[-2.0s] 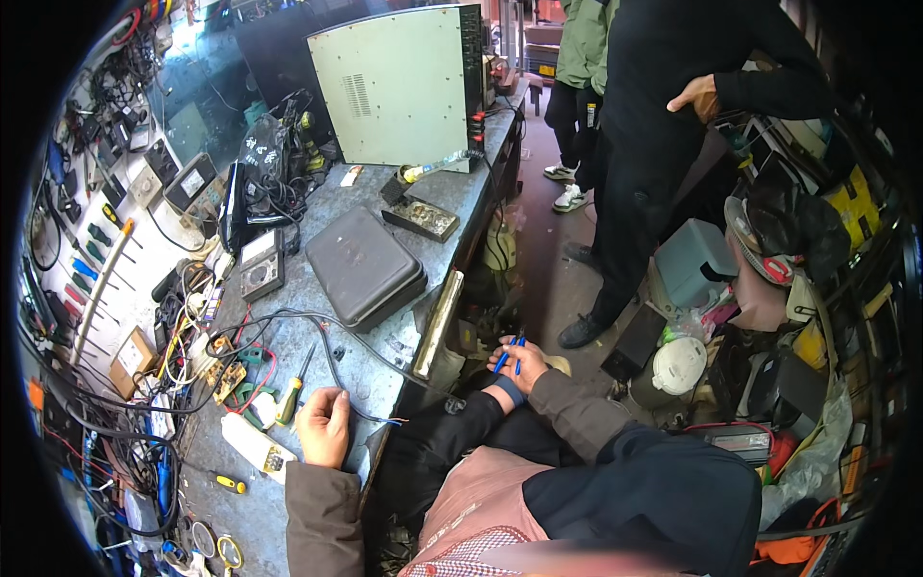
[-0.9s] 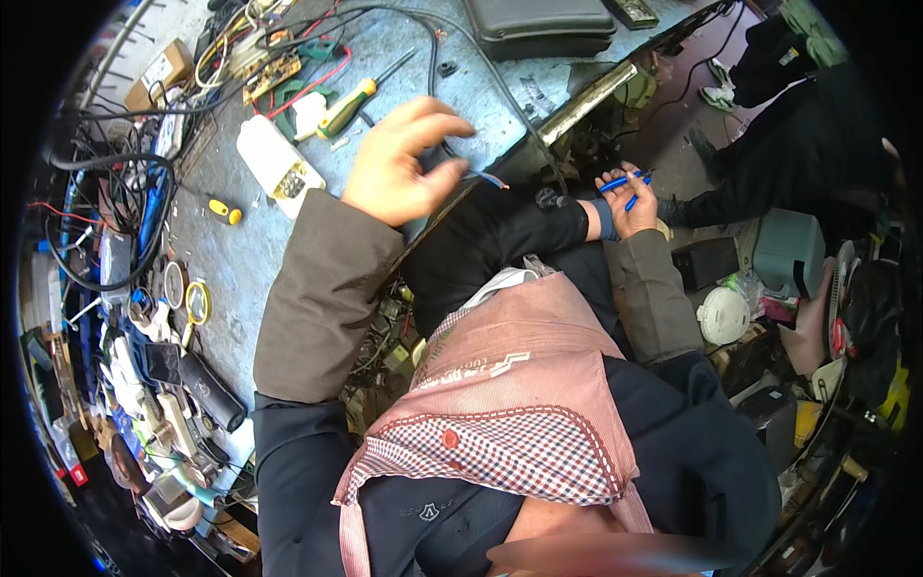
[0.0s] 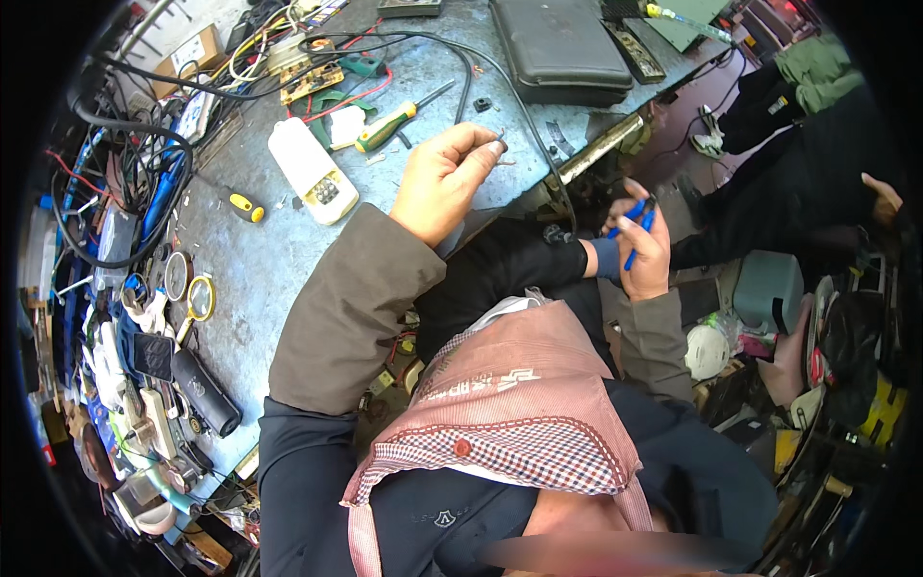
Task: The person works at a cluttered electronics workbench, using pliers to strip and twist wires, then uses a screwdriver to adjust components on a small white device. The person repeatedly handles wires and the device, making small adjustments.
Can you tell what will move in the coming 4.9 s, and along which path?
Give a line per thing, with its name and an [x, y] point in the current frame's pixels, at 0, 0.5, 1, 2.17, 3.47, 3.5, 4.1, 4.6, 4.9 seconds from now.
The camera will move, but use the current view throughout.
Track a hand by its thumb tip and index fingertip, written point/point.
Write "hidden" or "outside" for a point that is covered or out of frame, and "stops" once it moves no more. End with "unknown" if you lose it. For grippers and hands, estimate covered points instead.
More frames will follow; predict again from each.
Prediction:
blue-handled cutting pliers: [639, 221] [545, 186] [554, 198] [534, 191] [504, 189] [506, 189] [480, 186] [473, 119] [464, 118]
black power cable with stripped wire ends: [467, 84] [466, 91] [461, 93] [467, 94] [480, 95] [483, 95] [477, 114] [451, 32] [454, 39]
left hand: [497, 152]/[500, 152] [503, 164]/[509, 157] [480, 167]/[480, 165] [503, 170]/[504, 161] [494, 189]/[440, 181] [494, 189]/[440, 180] [467, 180]/[426, 177] [462, 175]/[434, 160] [421, 178]/[424, 160]
right hand: [623, 217]/[627, 181] [522, 217]/[525, 174] [537, 202]/[532, 187] [521, 215]/[504, 176] [493, 223]/[468, 194] [492, 222]/[470, 194] [462, 217]/[449, 189] [461, 128]/[466, 107] [448, 134]/[450, 110]

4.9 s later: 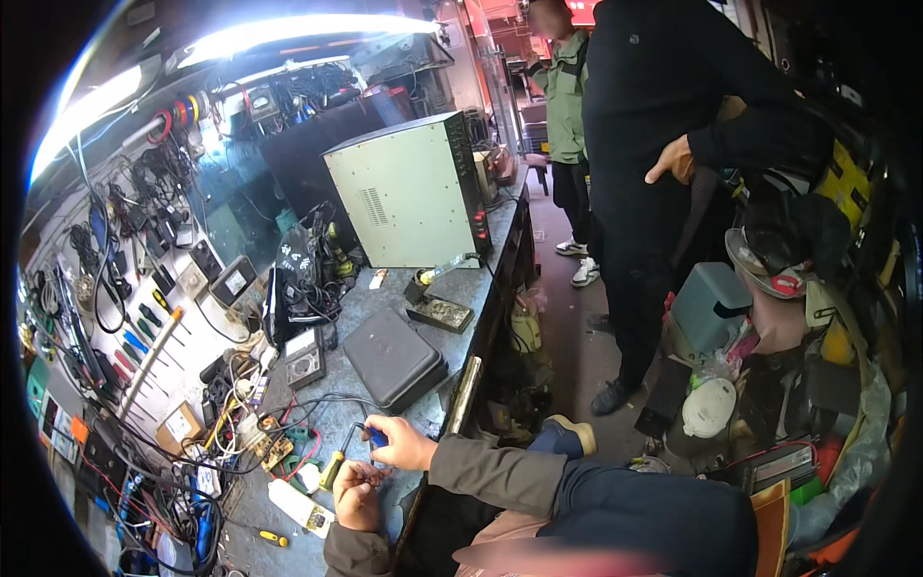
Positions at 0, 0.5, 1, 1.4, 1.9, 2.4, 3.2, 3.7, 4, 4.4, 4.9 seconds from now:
blue-handled cutting pliers: [375, 436] [372, 434] [371, 436] [372, 436] [374, 436] [383, 425] [427, 444] [428, 466] [433, 447] [431, 457] [438, 436]
black power cable with stripped wire ends: [335, 397] [356, 394] [355, 396] [358, 396] [359, 397] [355, 399] [357, 425] stops
left hand: [366, 486]/[363, 474] [386, 474]/[376, 473] [387, 474]/[379, 473] [390, 469]/[381, 472] [383, 465]/[383, 468] [380, 460]/[377, 462] [403, 468]/[399, 467] stops
right hand: [372, 450]/[364, 435] [375, 451]/[368, 436] [376, 452]/[369, 437] [375, 454]/[372, 438] [372, 454]/[372, 438] [372, 439]/[370, 426] [410, 459]/[414, 450] [424, 456]/[406, 457] [412, 453]/[414, 440] [416, 451]/[410, 450] [416, 451]/[418, 437]

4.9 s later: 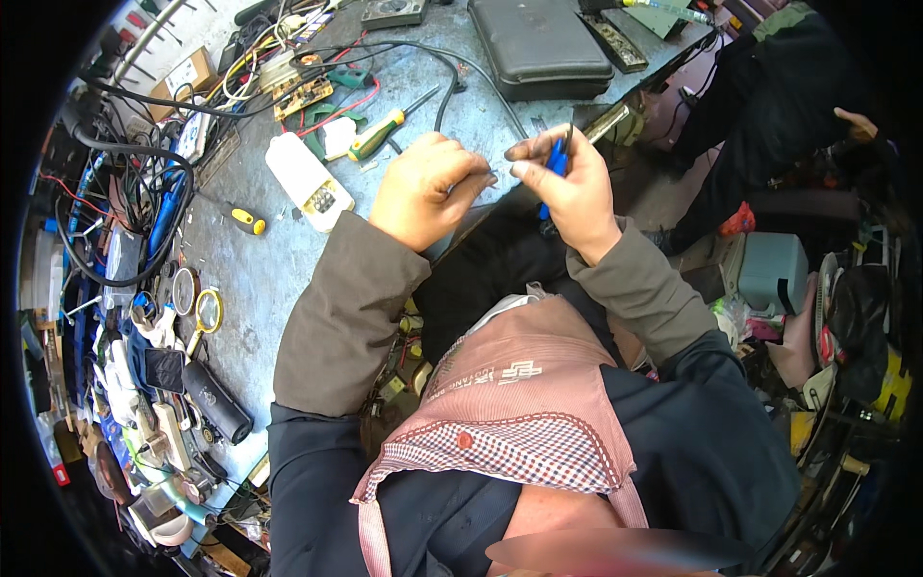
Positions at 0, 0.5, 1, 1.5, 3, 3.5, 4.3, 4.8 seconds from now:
blue-handled cutting pliers: [557, 163] [549, 167] [536, 167] [533, 174] [505, 172] [493, 176] [505, 108] [475, 121]
black power cable with stripped wire ends: [453, 87] [455, 95] [455, 102] [453, 99] [458, 85] [463, 92] [456, 80] [445, 68]
left hand: [487, 180]/[485, 171] [492, 194]/[493, 176] [480, 194]/[479, 184] [476, 191]/[474, 182] [472, 153]/[476, 147] [494, 187]/[438, 186] [430, 115]/[429, 123] [435, 140]/[448, 136]
right hand: [515, 165]/[529, 148] [510, 165]/[523, 154] [506, 170]/[514, 153] [505, 173]/[515, 157] [480, 194]/[487, 181] [482, 212]/[462, 186] [470, 103]/[501, 69] [468, 129]/[458, 101]

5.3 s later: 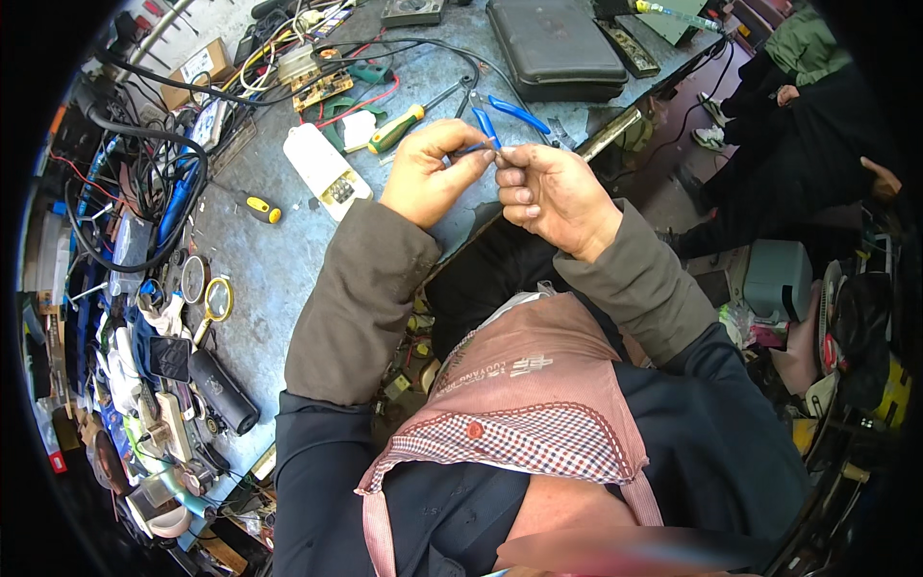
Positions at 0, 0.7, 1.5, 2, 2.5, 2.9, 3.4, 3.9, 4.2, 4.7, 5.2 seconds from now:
left hand: [486, 158]/[486, 154] [473, 163]/[472, 163] [470, 174]/[471, 173] [472, 169]/[471, 158] [481, 164]/[487, 158] [487, 162]/[493, 154] [496, 175]/[496, 167] [498, 175]/[496, 169] [482, 143]/[479, 135] [446, 121]/[441, 116] [412, 99]/[415, 108]
right hand: [505, 150]/[503, 160] [497, 160]/[498, 154] [496, 175]/[500, 165] [495, 158]/[499, 154] [503, 169]/[505, 136] [501, 147]/[506, 149] [510, 134]/[508, 125] [493, 140]/[508, 140] [535, 88]/[513, 109] [451, 157]/[446, 121] [452, 154]/[456, 147]

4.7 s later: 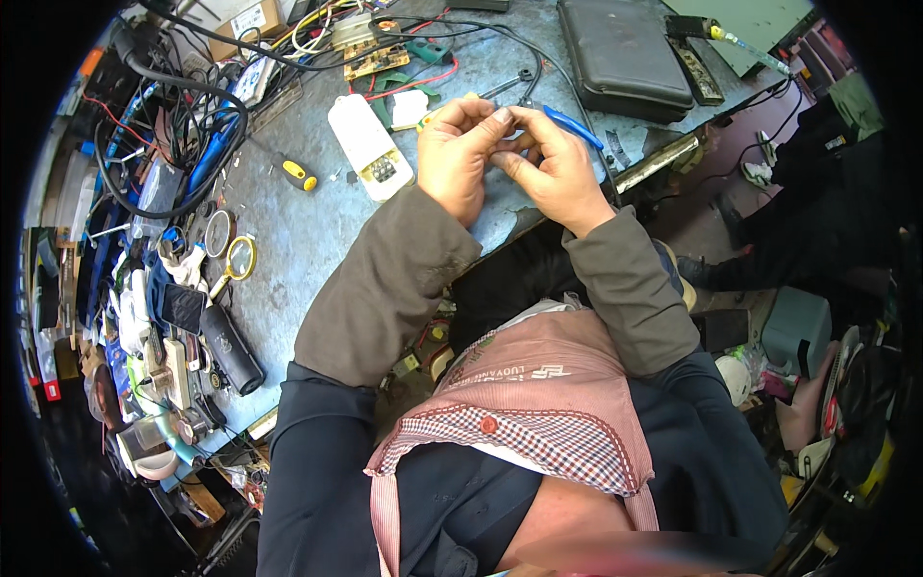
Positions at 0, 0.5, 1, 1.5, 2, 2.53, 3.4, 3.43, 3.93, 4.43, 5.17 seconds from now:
black power cable with stripped wire ends: [538, 69] [536, 71] [539, 73] [543, 73] [549, 74] [511, 62] [515, 82] [515, 82] [528, 72] [527, 72] [519, 85]
left hand: [502, 115]/[498, 109] [471, 87]/[472, 96] [354, 59]/[355, 63] [391, 61]/[393, 69] [488, 148]/[479, 146] [314, 79]/[321, 69] [323, 73]/[339, 75] [331, 73]/[348, 75] [426, 92]/[446, 105] [454, 118]/[468, 116] [431, 109]/[437, 119]
right hand: [502, 152]/[502, 114] [504, 150]/[508, 143] [500, 153]/[505, 146] [501, 156]/[504, 146] [499, 157]/[500, 140] [490, 165]/[494, 151] [488, 166]/[494, 155] [487, 165]/[494, 153] [478, 165]/[483, 147] [475, 153]/[480, 146] [470, 170]/[479, 160]

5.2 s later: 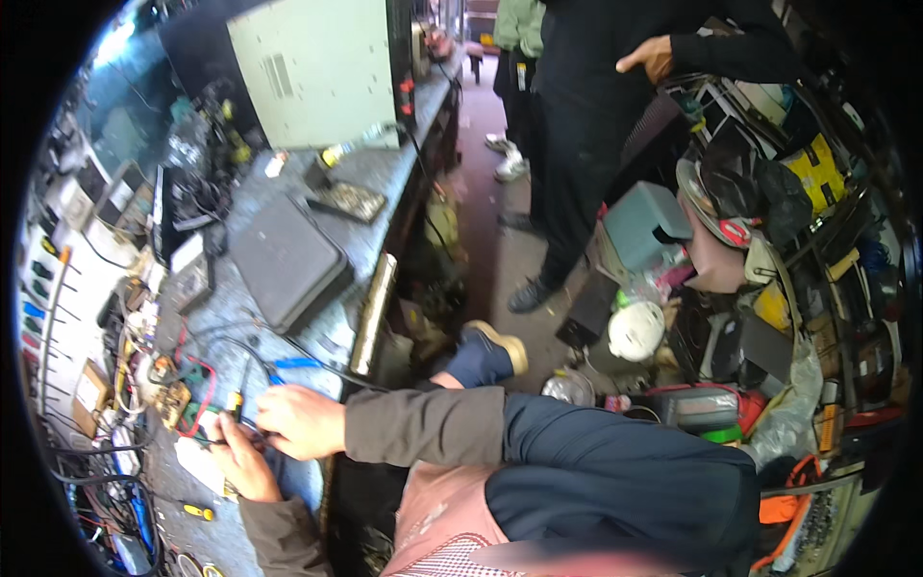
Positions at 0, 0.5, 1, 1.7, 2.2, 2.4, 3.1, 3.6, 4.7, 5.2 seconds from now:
black power cable with stripped wire ends: [252, 353] [245, 346] [245, 343] [245, 343] [247, 348] [249, 348] [248, 348] [245, 351] [260, 475] [257, 458]
left hand: [224, 417]/[233, 418] [248, 422]/[240, 399] [245, 405]/[246, 396] [257, 407]/[261, 407] [254, 405]/[259, 405] [257, 406]/[262, 409] [257, 408]/[263, 409] [255, 408]/[259, 408] [80, 398]/[87, 389] [97, 405]/[100, 403]
right hand: [274, 442]/[273, 431] [277, 439]/[275, 429] [279, 436]/[273, 424] [283, 434]/[271, 422] [282, 435]/[268, 421] [282, 434]/[271, 423] [283, 436]/[272, 424] [281, 438]/[268, 425] outside outside

